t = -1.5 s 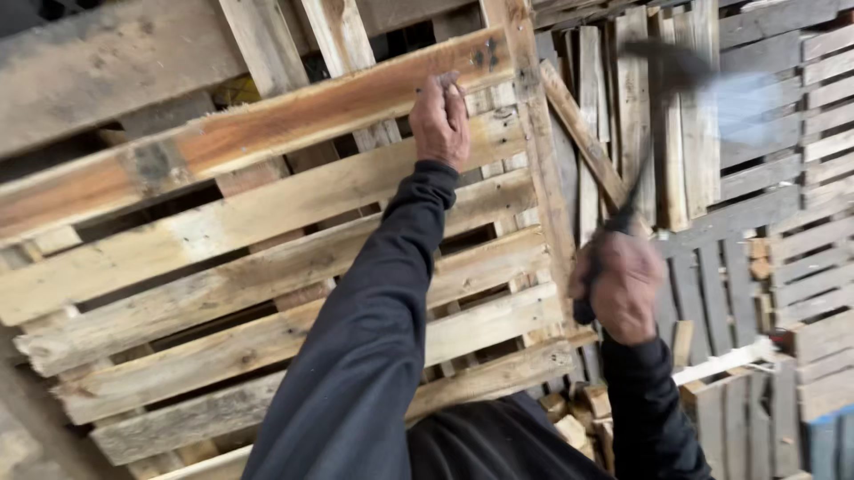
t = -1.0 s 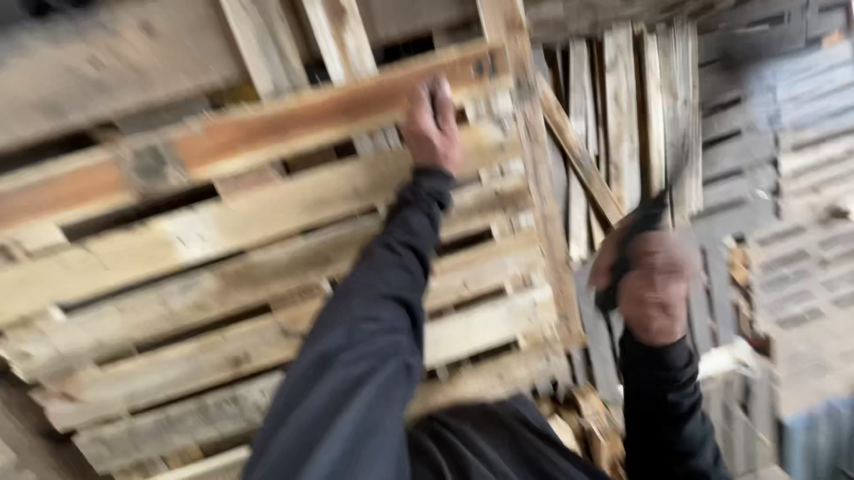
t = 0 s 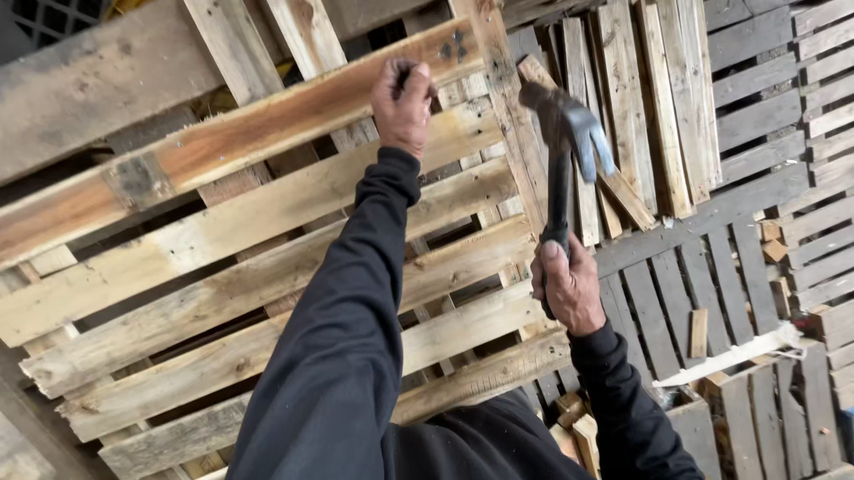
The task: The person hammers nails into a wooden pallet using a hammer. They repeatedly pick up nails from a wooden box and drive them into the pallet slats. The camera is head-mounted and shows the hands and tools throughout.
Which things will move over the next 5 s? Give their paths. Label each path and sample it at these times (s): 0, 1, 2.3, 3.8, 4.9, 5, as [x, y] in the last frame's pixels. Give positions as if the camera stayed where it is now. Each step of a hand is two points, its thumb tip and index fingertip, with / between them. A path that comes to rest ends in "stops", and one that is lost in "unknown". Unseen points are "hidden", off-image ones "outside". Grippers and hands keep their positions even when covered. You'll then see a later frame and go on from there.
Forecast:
claw hammer with black handle: [560, 187] [541, 202] [644, 179] [550, 233] [520, 255] [525, 254]
bunch of metal nails: [402, 75] [474, 132] [414, 97] [483, 164] hidden hidden
left hand: [422, 65]/[419, 79] [485, 134]/[486, 127] [424, 92]/[418, 81] [492, 171]/[490, 163] [472, 226]/[438, 174] [475, 222]/[441, 174]
right hand: [546, 241]/[538, 250] [534, 256]/[528, 258] [573, 235]/[559, 236] [546, 281]/[540, 285] [523, 306]/[515, 316] [525, 304]/[516, 315]

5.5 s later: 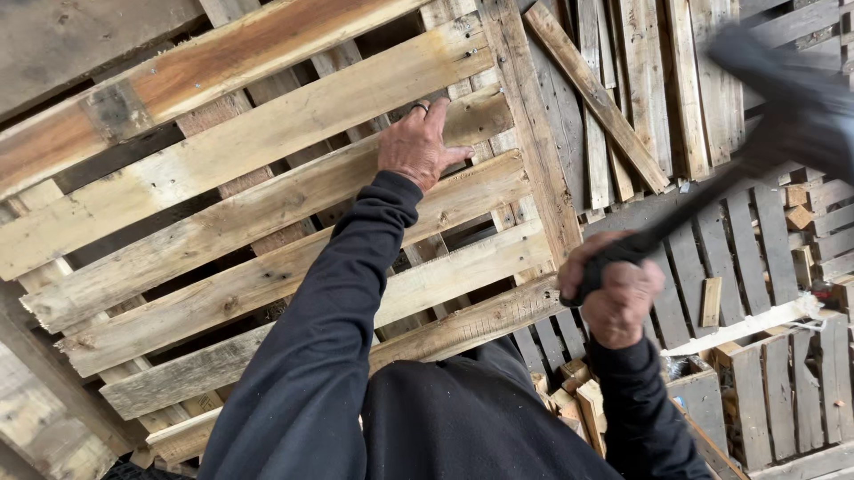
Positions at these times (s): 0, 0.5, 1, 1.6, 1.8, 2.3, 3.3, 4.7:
claw hammer with black handle: [707, 193] [535, 189] [797, 345] [565, 140] outside [593, 161] [559, 192] [587, 185]
bunch of metal nails: hidden hidden [416, 128] [414, 102] [407, 106] [400, 106] [484, 114] [436, 85]
left hand: [471, 156]/[442, 104] [473, 158]/[441, 115] [423, 125]/[416, 105] [422, 107]/[416, 80] [417, 108]/[403, 68] [414, 94]/[411, 101] [504, 122]/[500, 108] [444, 84]/[440, 77]
right hand: [610, 273]/[584, 251] [531, 241]/[528, 252] [677, 304]/[639, 254] [584, 179]/[564, 202] outside/[761, 216] [566, 224]/[555, 231] [545, 251]/[542, 256] [558, 226]/[552, 220]

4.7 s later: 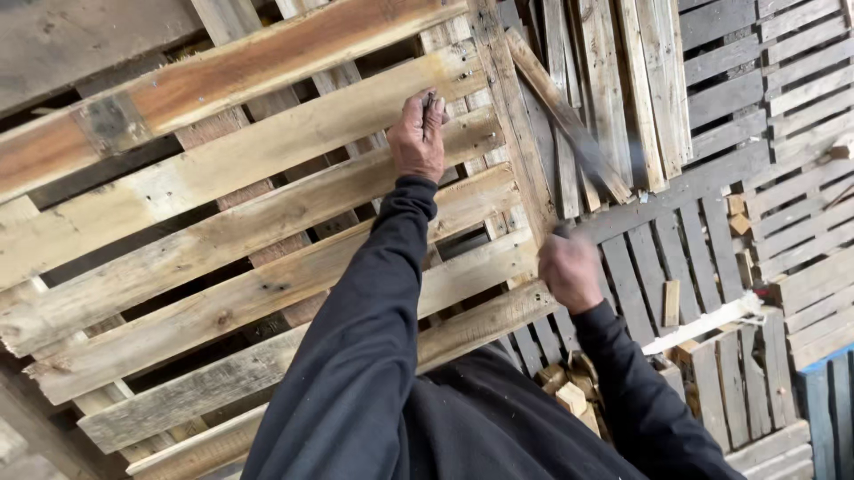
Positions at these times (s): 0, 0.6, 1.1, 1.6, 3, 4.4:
claw hammer with black handle: [574, 193] [564, 183] [521, 245] [514, 246] [531, 228] [511, 261]
bunch of metal nails: [430, 104] [428, 112] [454, 193] [467, 209] [477, 173] hidden
left hand: [438, 103]/[433, 97] [454, 103]/[438, 106] [456, 156]/[463, 168] [466, 180]/[478, 191] [493, 174]/[492, 165] [477, 232]/[444, 181]
right hand: [551, 230]/[543, 226] [555, 244]/[543, 260] [521, 298]/[514, 310] [516, 294]/[510, 306] [533, 285]/[524, 298] [509, 306]/[503, 313]

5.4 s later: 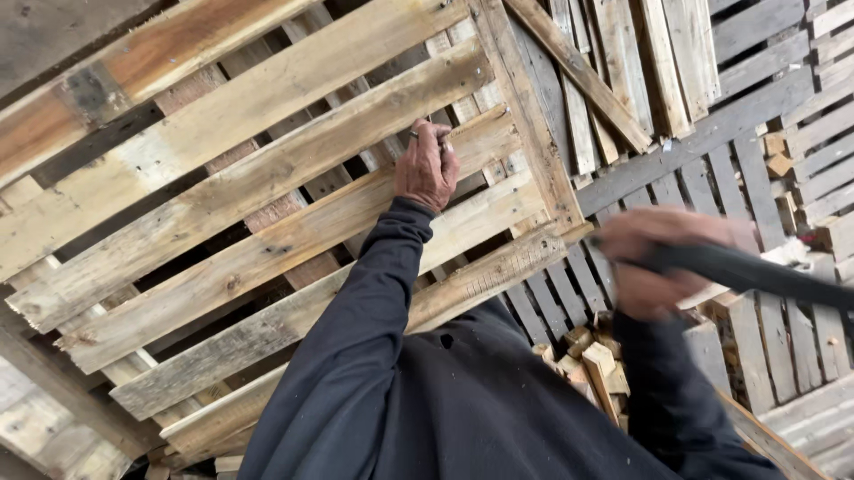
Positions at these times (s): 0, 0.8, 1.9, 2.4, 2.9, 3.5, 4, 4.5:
claw hammer with black handle: [761, 273] [814, 226] [545, 214] [545, 201] [547, 214] [713, 206] [565, 208] [604, 180]
bunch of metal nails: [438, 141] [439, 134] [492, 146] [442, 130] [449, 129] [447, 124] [447, 119] hidden
left hand: [443, 144]/[439, 133] [449, 133]/[442, 122] [502, 150]/[501, 138] [451, 124]/[447, 116] [451, 126]/[445, 115] [452, 125]/[449, 119] [450, 117]/[451, 116] [472, 255]/[448, 195]
right hand: [667, 285]/[630, 235] [792, 256]/[722, 233] [534, 270]/[526, 265] [551, 242]/[541, 255] [550, 258]/[549, 272] [672, 270]/[630, 264] [539, 261]/[541, 254] [551, 230]/[567, 222]

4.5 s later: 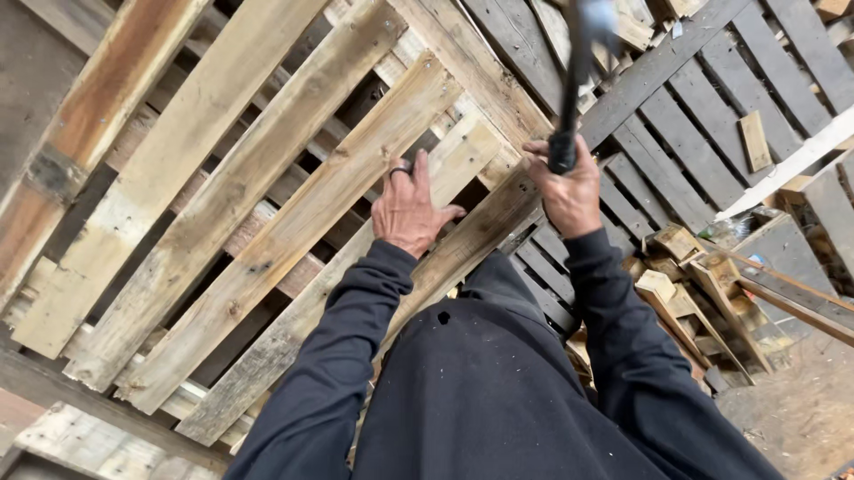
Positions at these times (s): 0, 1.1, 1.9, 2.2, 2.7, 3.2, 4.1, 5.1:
claw hammer with black handle: [574, 80] [519, 66] [553, 264] [544, 220] [514, 215] [528, 192] [537, 188] [538, 181]
bunch of metal nails: hidden [403, 173] [414, 234] [440, 196] [458, 138] [479, 139] [439, 128] [434, 121]
left hand: [460, 210]/[416, 154] [400, 158]/[407, 156] [404, 208]/[411, 206] [425, 169]/[438, 178] [474, 131]/[466, 125] [491, 138]/[488, 125] [448, 128]/[448, 121] [438, 117]/[439, 111]
right hand: [530, 157]/[547, 142] [516, 147]/[529, 130] [505, 319]/[514, 316] [508, 281]/[518, 277] [499, 267]/[509, 264] [531, 249]/[533, 256] [551, 232]/[550, 238] [544, 225]/[544, 234]

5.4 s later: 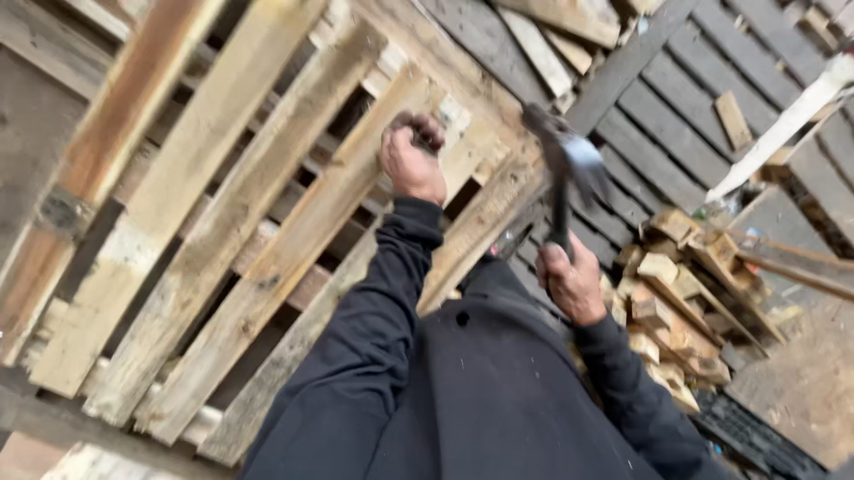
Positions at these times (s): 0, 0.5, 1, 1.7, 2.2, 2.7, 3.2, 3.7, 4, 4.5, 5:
claw hammer with black handle: [560, 197] [560, 204] [549, 227] [550, 193] [732, 209] [544, 198] [538, 221] [547, 201] [545, 199] [762, 274] [816, 266]
bunch of metal nails: [422, 137] [436, 163] [422, 181] [468, 146] [442, 139] [451, 140] [459, 142] [468, 141] [473, 146] [452, 133] [427, 147]
left hand: [411, 128]/[414, 114] [420, 148]/[419, 140] [423, 179]/[422, 169] [477, 144]/[474, 133] [449, 142]/[453, 126] [471, 121]/[457, 117] [479, 141]/[473, 133] [485, 144]/[482, 133] [488, 149]/[485, 141] [461, 149]/[461, 130] [434, 160]/[428, 147]
right hand: [548, 241]/[542, 245] [549, 251]/[543, 261] [544, 271]/[538, 279] [547, 249]/[541, 258] [624, 293]/[593, 253] [542, 246]/[534, 259] [533, 265]/[529, 276] [539, 259]/[530, 265] [543, 258]/[537, 267] [668, 305]/[627, 256] [728, 285]/[670, 241]

